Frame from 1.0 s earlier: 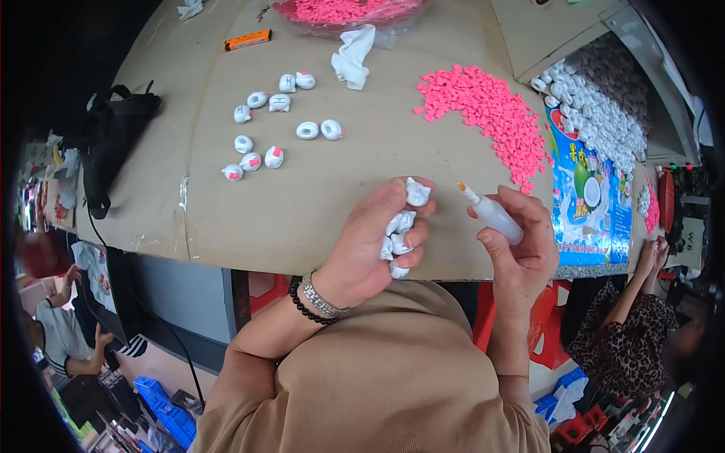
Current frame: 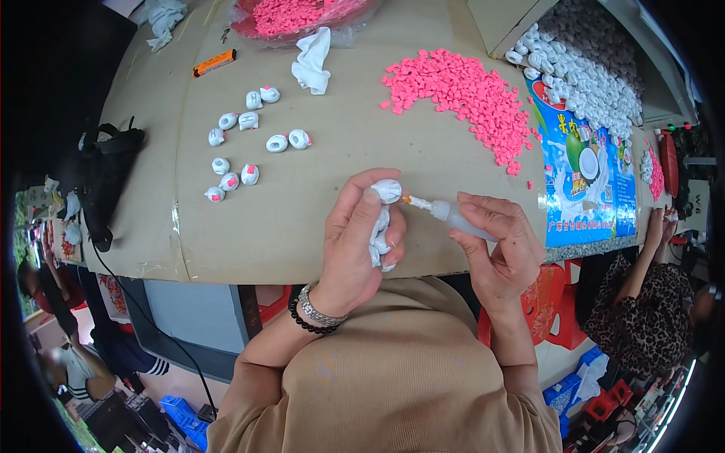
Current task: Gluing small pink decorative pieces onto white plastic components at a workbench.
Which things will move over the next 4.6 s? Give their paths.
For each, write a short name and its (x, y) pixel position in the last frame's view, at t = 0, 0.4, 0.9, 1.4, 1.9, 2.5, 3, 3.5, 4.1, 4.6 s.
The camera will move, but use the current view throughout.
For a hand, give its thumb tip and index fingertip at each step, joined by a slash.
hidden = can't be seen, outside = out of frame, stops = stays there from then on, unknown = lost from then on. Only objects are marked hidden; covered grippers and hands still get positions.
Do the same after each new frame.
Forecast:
small translucent glue bottle: (455, 215) (454, 215) (459, 213) (462, 214) (519, 152) (475, 137) (477, 186) (455, 231) (456, 241) (453, 255)
bunch of white plastic components: (382, 221) (382, 223) (381, 222) (380, 221) (377, 220) (390, 217) (389, 207) (392, 204) (392, 205) (388, 213)
left hand: (372, 191)/(394, 174) (376, 195)/(397, 178) (374, 194)/(391, 175) (372, 191)/(389, 173) (369, 188)/(391, 176) (383, 188)/(404, 178) (381, 183)/(397, 175) (389, 203)/(397, 186) (392, 206)/(398, 190) (395, 217)/(395, 194)
right hand: (451, 228)/(469, 210) (450, 229)/(466, 209) (456, 223)/(474, 208) (459, 224)/(476, 206) (488, 154)/(495, 138) (478, 133)/(474, 126) (438, 174)/(445, 173) (419, 197)/(426, 197) (409, 210)/(419, 202) (404, 216)/(417, 208)

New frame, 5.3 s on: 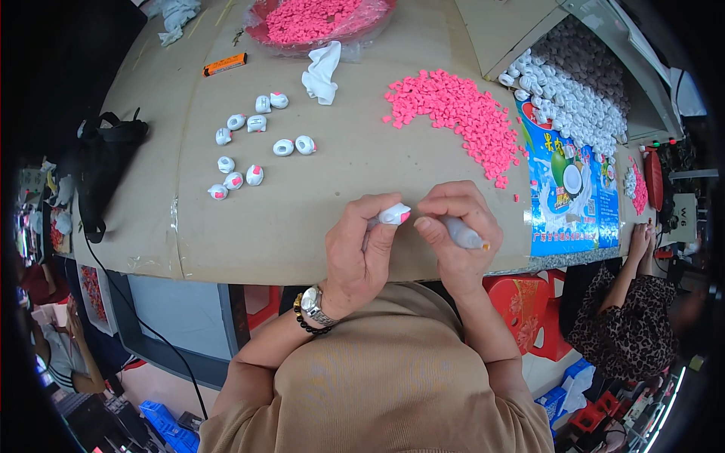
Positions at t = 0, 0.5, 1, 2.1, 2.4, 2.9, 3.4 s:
small translucent glue bottle: (462, 233) (462, 239) (467, 198) hidden hidden hidden hidden
bunch of white plastic components: (389, 217) (406, 226) (351, 174) hidden hidden hidden hidden
small pink decorative piece: (404, 216) (417, 229) hidden hidden hidden hidden hidden
left hand: (391, 221)/(391, 200) (404, 227)/(409, 205) (350, 190)/(340, 171) (287, 186)/(276, 166) (138, 142)/(120, 135) (123, 137)/(110, 137) (124, 135)/(113, 136)
right hand: (413, 220)/(423, 208) (419, 221)/(430, 215) (434, 197)/(433, 184) (355, 199)/(361, 195) (313, 205)/(321, 204) (301, 213)/(308, 209) (314, 213)/(319, 207)

